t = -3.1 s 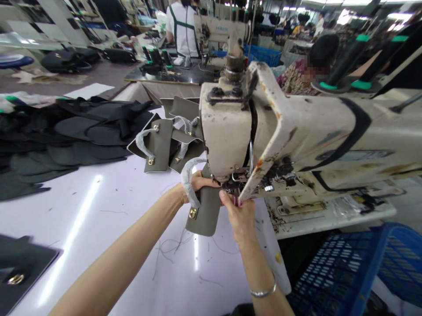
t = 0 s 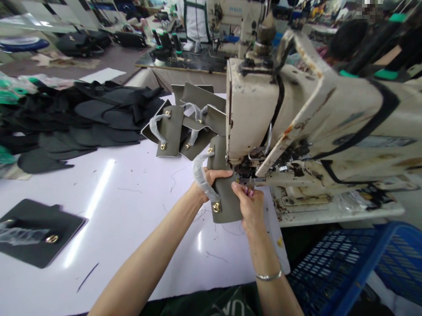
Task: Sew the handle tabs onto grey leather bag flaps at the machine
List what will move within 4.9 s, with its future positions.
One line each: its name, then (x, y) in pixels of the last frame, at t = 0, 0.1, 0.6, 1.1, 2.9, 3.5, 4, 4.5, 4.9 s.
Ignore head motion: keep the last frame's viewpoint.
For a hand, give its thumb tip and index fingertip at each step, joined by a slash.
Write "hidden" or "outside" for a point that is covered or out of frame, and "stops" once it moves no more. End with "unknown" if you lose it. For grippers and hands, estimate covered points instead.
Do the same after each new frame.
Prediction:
grey leather flap with wrapped handle: (223, 180) (223, 180) (222, 177) (223, 178) hidden hidden (222, 181) (227, 187) (228, 187)
pink thread snips: (248, 190) (248, 189) (246, 186) (246, 187) hidden hidden (247, 192) (257, 187) (264, 182)

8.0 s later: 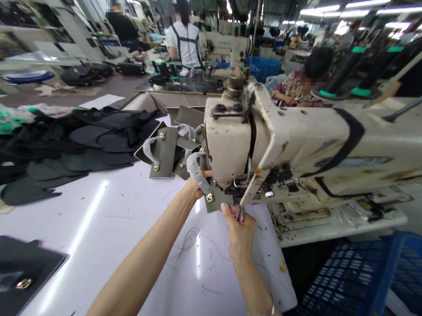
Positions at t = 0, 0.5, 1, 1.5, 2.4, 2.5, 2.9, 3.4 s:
grey leather flap with wrapped handle: (214, 178) (211, 177) (204, 173) (198, 182) (201, 213) (204, 215) (191, 216) (188, 213)
pink thread snips: (240, 213) (238, 211) (233, 209) (237, 207) (246, 207) stops
left hand: (220, 171)/(219, 169) (218, 173)/(219, 169) (214, 170)/(212, 167) (208, 178)/(206, 174) (200, 222)/(200, 240) (201, 224)/(198, 223) (224, 209)/(226, 194) (224, 201)/(224, 187)
right hand: (225, 204)/(226, 221) (227, 201)/(225, 219) (224, 197)/(223, 215) (225, 196)/(220, 209) (231, 199)/(234, 214) (231, 199)/(236, 216) (232, 203)/(230, 214) (232, 198)/(230, 207)

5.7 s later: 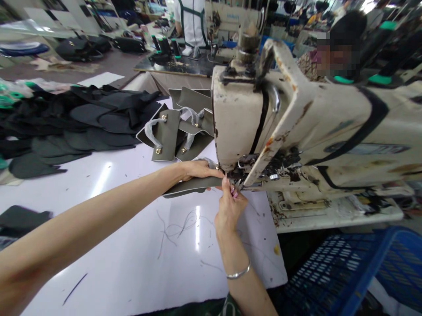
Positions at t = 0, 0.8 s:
grey leather flap with wrapped handle: (193, 183) (197, 223)

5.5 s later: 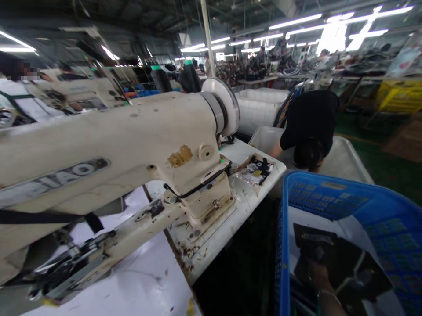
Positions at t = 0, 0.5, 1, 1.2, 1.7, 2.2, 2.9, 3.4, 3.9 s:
pink thread snips: hidden hidden (303, 302) outside outside outside (65, 313) (66, 304) outside
wide grey leather flap with wrapped handle: hidden (322, 251) (237, 297) outside outside outside outside outside outside

